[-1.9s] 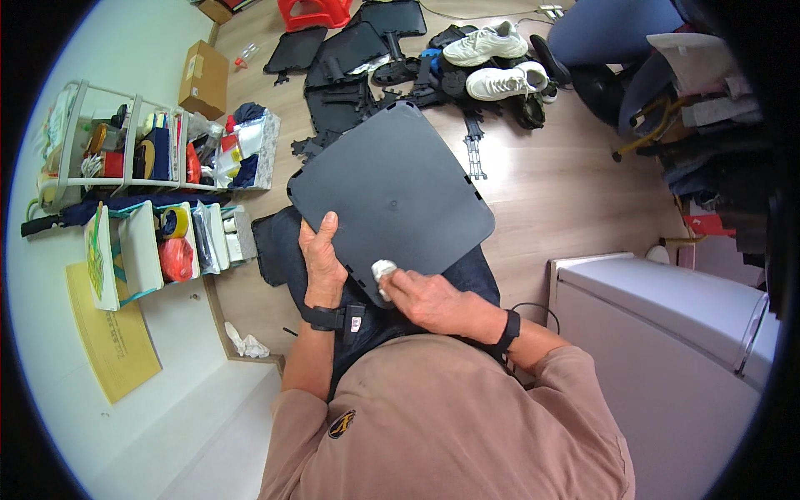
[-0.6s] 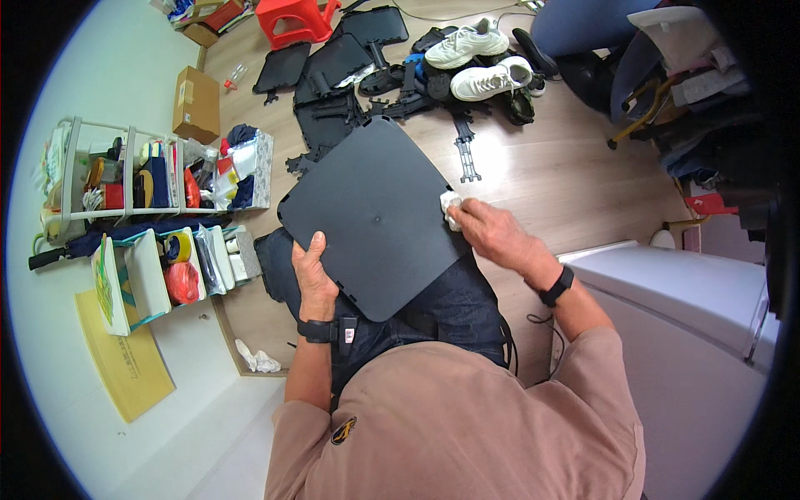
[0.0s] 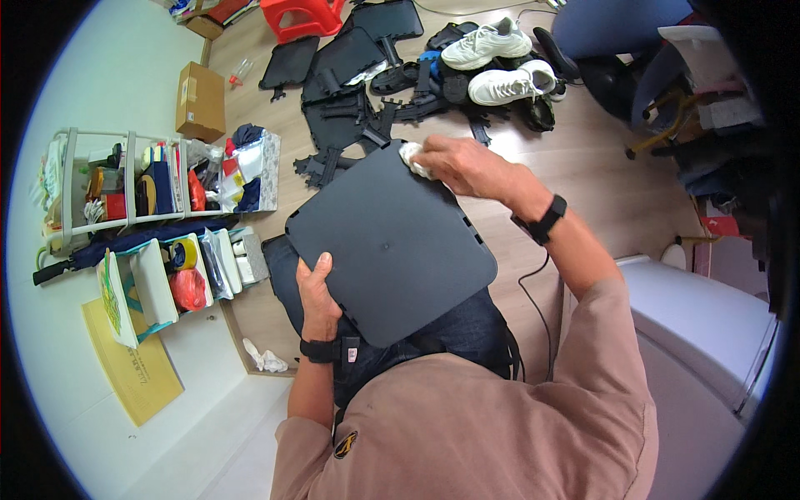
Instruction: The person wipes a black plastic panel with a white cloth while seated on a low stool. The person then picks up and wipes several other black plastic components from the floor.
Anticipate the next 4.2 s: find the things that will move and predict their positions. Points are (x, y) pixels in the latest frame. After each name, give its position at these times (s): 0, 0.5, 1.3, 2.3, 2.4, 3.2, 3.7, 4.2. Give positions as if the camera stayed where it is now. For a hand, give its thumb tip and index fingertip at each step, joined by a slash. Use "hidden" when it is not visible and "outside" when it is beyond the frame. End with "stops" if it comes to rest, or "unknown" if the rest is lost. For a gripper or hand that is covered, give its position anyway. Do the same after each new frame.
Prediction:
black square plastic panel: (386, 246) (384, 246) (388, 247) (399, 250) (399, 250) (407, 245) stops
crumpled white cloth: (411, 156) (476, 257) (462, 229) (489, 263) (488, 265) (390, 328) (448, 256) (438, 254)
left hand: (328, 253)/(320, 232) (325, 249)/(318, 228) (327, 251)/(319, 229) (336, 260)/(327, 237) (337, 260)/(327, 236) (346, 259)/(334, 235) (351, 260)/(341, 237) (353, 266)/(344, 244)
right hand: (437, 174)/(417, 163) (498, 274)/(475, 259) (487, 247)/(467, 233) (499, 280)/(489, 267) (497, 282)/(487, 268) (412, 348)/(392, 332) (461, 277)/(447, 260) (448, 278)/(435, 259)

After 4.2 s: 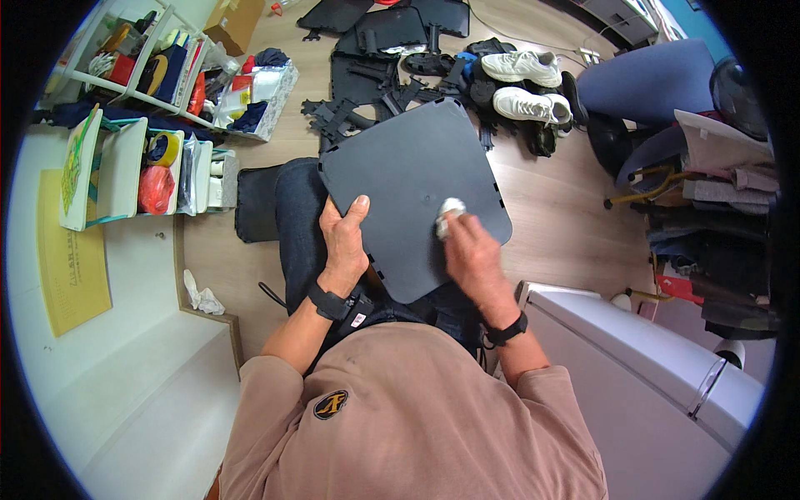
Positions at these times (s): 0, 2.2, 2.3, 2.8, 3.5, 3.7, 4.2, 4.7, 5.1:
black square plastic panel: (421, 199) (409, 204) (406, 204) (404, 211) (405, 212) stops
crumpled white cloth: (450, 212) (459, 158) (455, 158) (406, 189) (377, 186) (442, 148) (409, 156) (347, 237) (350, 175)
left hand: (365, 198)/(358, 177) (350, 205)/(346, 181) (348, 203)/(344, 179) (348, 201)/(354, 180) (328, 186)/(354, 178) (335, 187)/(357, 178) (327, 189)/(354, 182) (327, 192)/(355, 187) (345, 196)/(353, 181)
right hand: (451, 239)/(448, 215) (457, 175)/(457, 160) (456, 174)/(457, 159) (406, 211)/(404, 195) (383, 205)/(384, 196) (437, 162)/(444, 155) (406, 176)/(405, 161) (363, 249)/(351, 243) (361, 205)/(348, 182)

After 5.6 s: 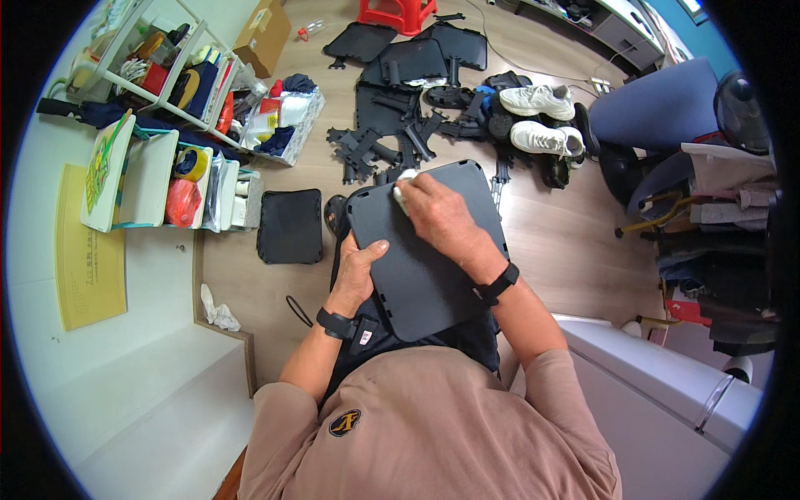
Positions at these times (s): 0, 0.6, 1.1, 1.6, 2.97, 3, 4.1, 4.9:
crumpled white cloth: (404, 182) (478, 172) (495, 247) (497, 291) (385, 264) (384, 260) (482, 169) (480, 291)
left hand: (386, 244)/(382, 214) (387, 245)/(382, 215) (384, 245)/(379, 217) (379, 244)/(374, 216) (343, 221)/(375, 208) (341, 221)/(376, 208) (380, 236)/(387, 218) (378, 234)/(384, 216)
right hand: (408, 204)/(401, 185) (480, 179)/(480, 166) (498, 258)/(495, 239) (495, 306)/(495, 289) (403, 288)/(386, 269) (402, 283)/(385, 265) (484, 179)/(482, 166) (482, 308)/(478, 292)

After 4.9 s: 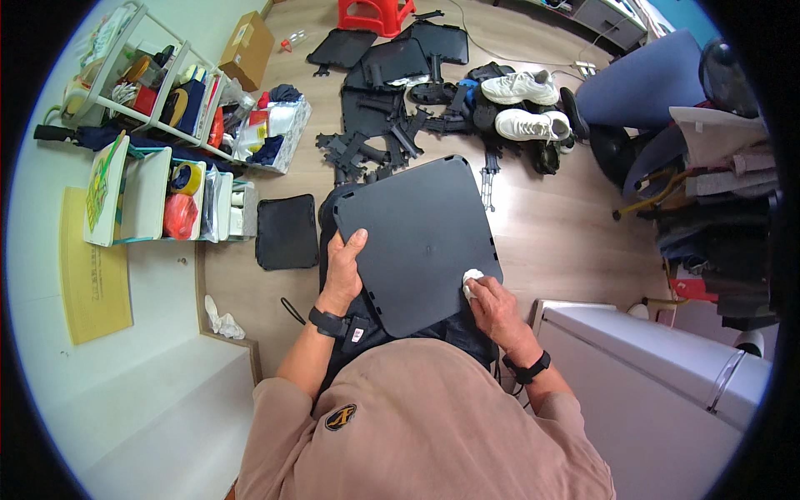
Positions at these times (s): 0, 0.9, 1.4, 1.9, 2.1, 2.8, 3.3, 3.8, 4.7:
crumpled white cloth: (471, 280) (392, 302) (470, 195) (390, 224) (393, 227) (461, 167) (487, 251) (482, 257) (459, 236)
left hand: (363, 229)/(369, 213) (380, 259)/(386, 242) (384, 261)/(388, 242) (385, 263)/(389, 244) (386, 264)/(390, 244) (387, 265)/(390, 243) (386, 264)/(388, 244) (383, 263)/(384, 242) (372, 263)/(374, 241)
right hand: (475, 298)/(468, 282) (408, 324)/(392, 307) (474, 209)/(470, 193) (403, 246)/(389, 227) (409, 249)/(392, 229) (469, 177)/(462, 163) (494, 266)/(486, 252) (490, 272)/(479, 259) (477, 250)/(463, 244)

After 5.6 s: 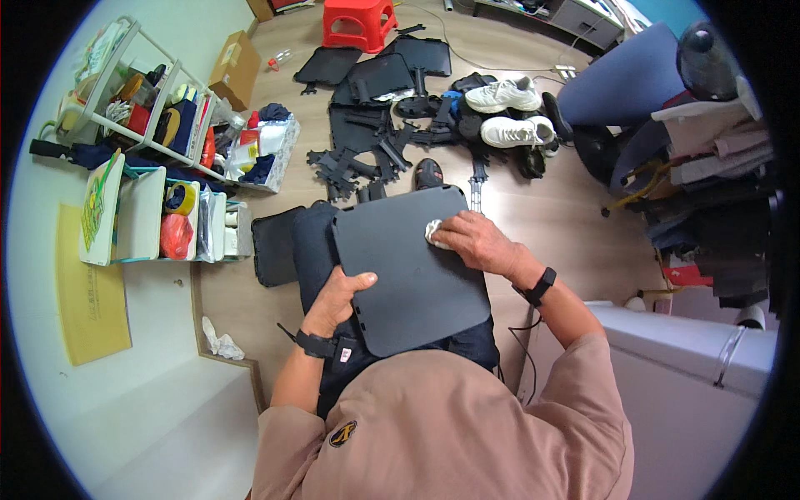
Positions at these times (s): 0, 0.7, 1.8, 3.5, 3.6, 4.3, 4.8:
black square plastic panel: (414, 271) (429, 268) (438, 258) (437, 267) (436, 262) stops
crumpled white cloth: (434, 232) (456, 259) (439, 182) (407, 197) (407, 193) (412, 311) (395, 237)
left hand: (375, 276)/(376, 250) (388, 265)/(389, 249) (404, 252)/(408, 236) (399, 260)/(406, 244) (396, 251)/(406, 241) (377, 226)/(400, 230) (377, 226)/(403, 230)
right hand: (454, 244)/(435, 236) (475, 279)/(457, 263) (456, 195)/(439, 179) (424, 214)/(408, 201) (423, 212)/(407, 200) (428, 328)/(412, 316) (414, 258)/(395, 242)

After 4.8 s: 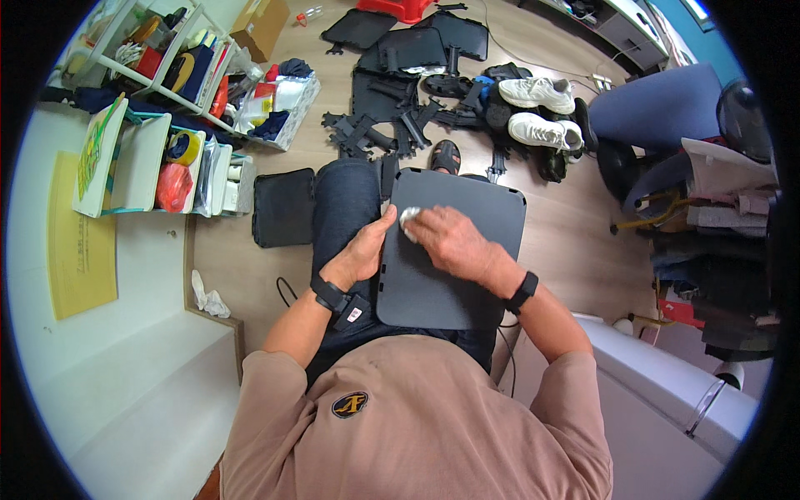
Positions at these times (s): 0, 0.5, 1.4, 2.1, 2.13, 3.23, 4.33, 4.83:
crumpled white cloth: (409, 220) (405, 186) (399, 314) (477, 309) (474, 306) (509, 243) (400, 173) (484, 191)
left hand: (391, 205)/(416, 213) (386, 200)/(419, 208) (415, 234)/(425, 227) (406, 253)/(416, 234) (407, 253)/(416, 234) (403, 250)/(406, 225) (404, 251)/(411, 231) (404, 252)/(406, 225)
right hand: (425, 245)/(408, 226) (418, 209)/(402, 190) (418, 332)/(404, 320) (485, 327)/(475, 311) (481, 325)/(472, 309) (512, 256)/(510, 239) (409, 195)/(405, 183) (490, 202)/(488, 185)

